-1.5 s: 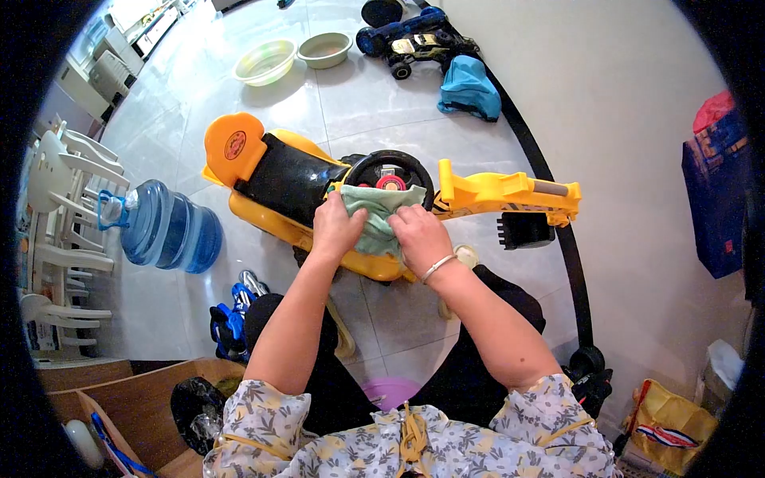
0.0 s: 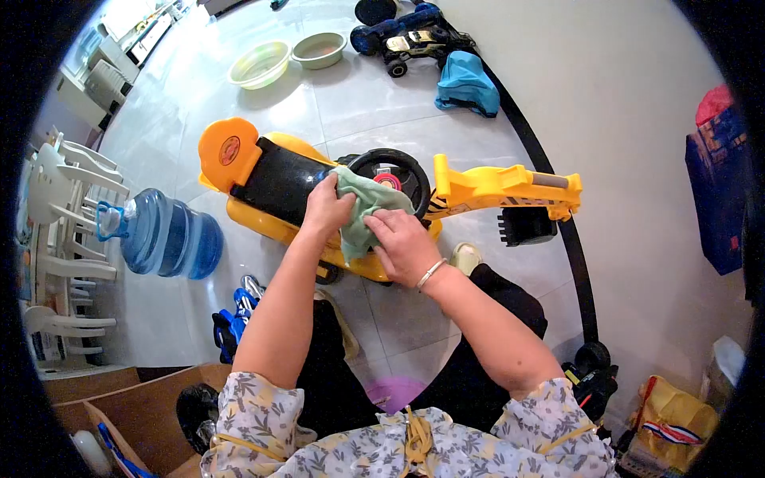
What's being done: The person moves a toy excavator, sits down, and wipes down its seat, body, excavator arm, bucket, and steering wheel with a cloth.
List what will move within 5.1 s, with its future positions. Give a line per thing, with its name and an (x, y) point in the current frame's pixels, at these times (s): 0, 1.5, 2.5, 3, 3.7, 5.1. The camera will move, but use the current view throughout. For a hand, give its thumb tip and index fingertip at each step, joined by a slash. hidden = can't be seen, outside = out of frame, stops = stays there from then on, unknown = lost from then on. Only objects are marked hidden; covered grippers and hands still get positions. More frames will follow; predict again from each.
light green cloth: (365, 208) (357, 196) (364, 167) (364, 168) (336, 190) (368, 189)
left hand: (352, 194)/(344, 183) (355, 166)/(335, 146) (355, 182)/(357, 153) (353, 177)/(350, 163) (333, 202)/(328, 199) (392, 240)/(402, 210)
right hand: (381, 244)/(371, 219) (370, 161)/(359, 152) (384, 165)/(375, 148) (384, 157)/(376, 146) (341, 186)/(334, 177) (413, 229)/(414, 208)

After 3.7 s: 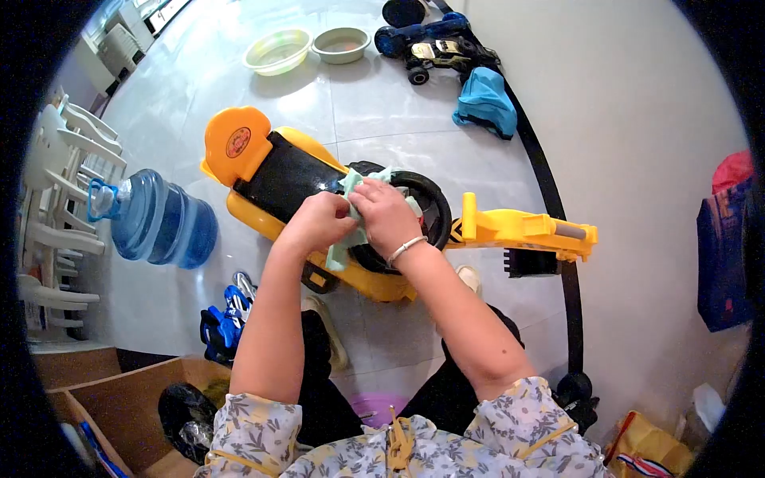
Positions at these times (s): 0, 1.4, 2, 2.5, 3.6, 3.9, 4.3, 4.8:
light green cloth: (356, 210) (391, 215) (395, 225) (409, 232) (425, 249) (509, 220) (500, 229) (510, 223)
left hand: (351, 223)/(345, 218) (410, 272)/(425, 243) (389, 269)/(398, 260) (399, 273)/(417, 245) (398, 247)/(414, 235) (468, 221)/(489, 204) (482, 250)/(501, 217) (480, 239)/(503, 219)
right hand: (363, 208)/(355, 196) (432, 263)/(435, 241) (429, 259)/(433, 235) (433, 252)/(438, 230) (460, 262)/(460, 246) (547, 233)/(551, 210) (517, 243)/(515, 224) (509, 232)/(509, 219)

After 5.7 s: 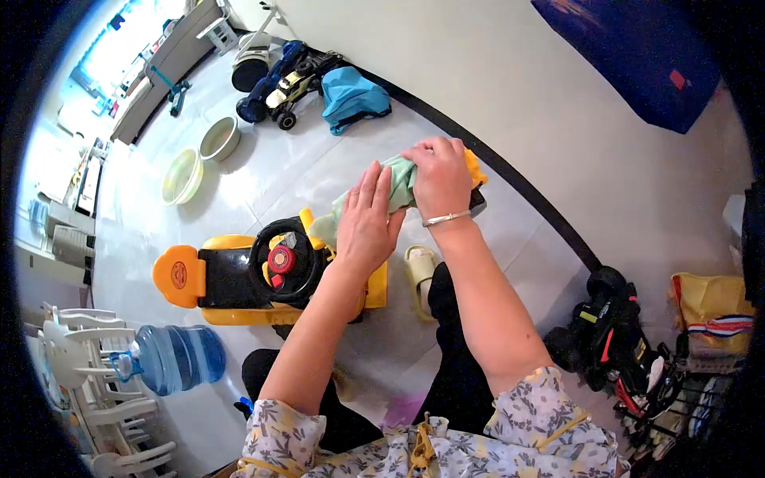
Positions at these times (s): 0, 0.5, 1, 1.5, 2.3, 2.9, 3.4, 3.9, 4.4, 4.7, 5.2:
light green cloth: (397, 183) (392, 175) (369, 179) (347, 208) (303, 253) (289, 287) (286, 293) (288, 291) (300, 303) (305, 303) (308, 296)
left hand: (400, 211)/(387, 172) (379, 214)/(383, 175) (352, 236)/(350, 200) (315, 257)/(311, 221) (267, 284)/(272, 268) (257, 305)/(259, 297) (278, 317)/(271, 290) (279, 309)/(278, 289) (270, 321)/(269, 315) (290, 317)/(283, 304) (304, 297)/(300, 292)
right hand: (419, 162)/(408, 155) (401, 187)/(405, 165) (356, 205)/(359, 200) (337, 225)/(329, 218) (285, 291)/(274, 283) (287, 308)/(269, 301) (316, 283)/(298, 276) (309, 297)/(291, 287) (316, 323)/(306, 315) (312, 309)/(312, 290) (308, 289)/(314, 281)

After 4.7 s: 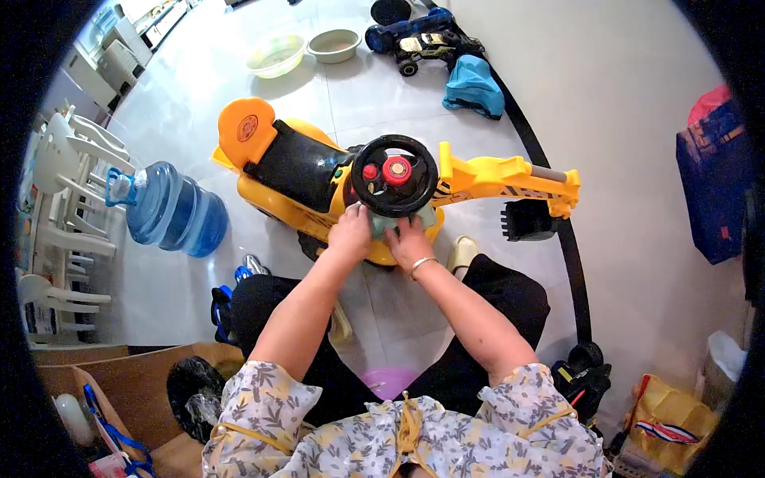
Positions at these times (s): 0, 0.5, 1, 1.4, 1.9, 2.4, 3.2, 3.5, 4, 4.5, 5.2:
light green cloth: (385, 223) (389, 219) (394, 222) (396, 220) (406, 221) (414, 219) (390, 220) (397, 221) (398, 225) (401, 225) (395, 222)
yellow ride-on toy excavator: (353, 191) (351, 192) (351, 192) (351, 192) (352, 192) (351, 192) (349, 191) (346, 191) (337, 188) (345, 190) (358, 194)
left hand: (363, 228)/(362, 212) (388, 218)/(382, 212) (399, 235)/(386, 233) (397, 239)/(397, 222) (405, 237)/(406, 217) (400, 234)/(408, 212) (374, 242)/(377, 211) (378, 247)/(381, 213) (388, 253)/(385, 219) (400, 251)/(386, 215) (398, 264)/(392, 222)
right hand: (389, 232)/(396, 216) (395, 213)/(399, 210) (400, 230)/(406, 226) (408, 223)/(414, 213) (417, 227)/(419, 227) (416, 230)/(422, 222) (390, 226)/(408, 210) (396, 226)/(410, 212) (397, 228)/(410, 218) (400, 229)/(415, 213) (407, 228)/(425, 214)

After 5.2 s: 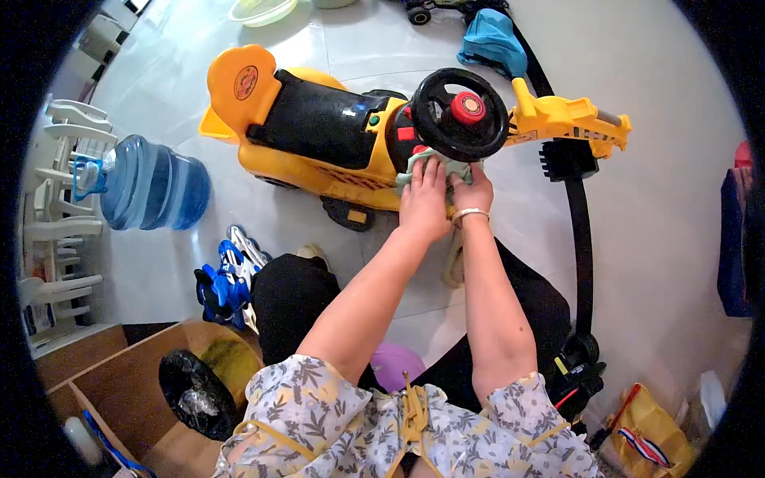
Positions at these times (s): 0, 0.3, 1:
left hand: (444, 216)/(438, 164) (440, 214)/(440, 164) (430, 206)/(438, 162)

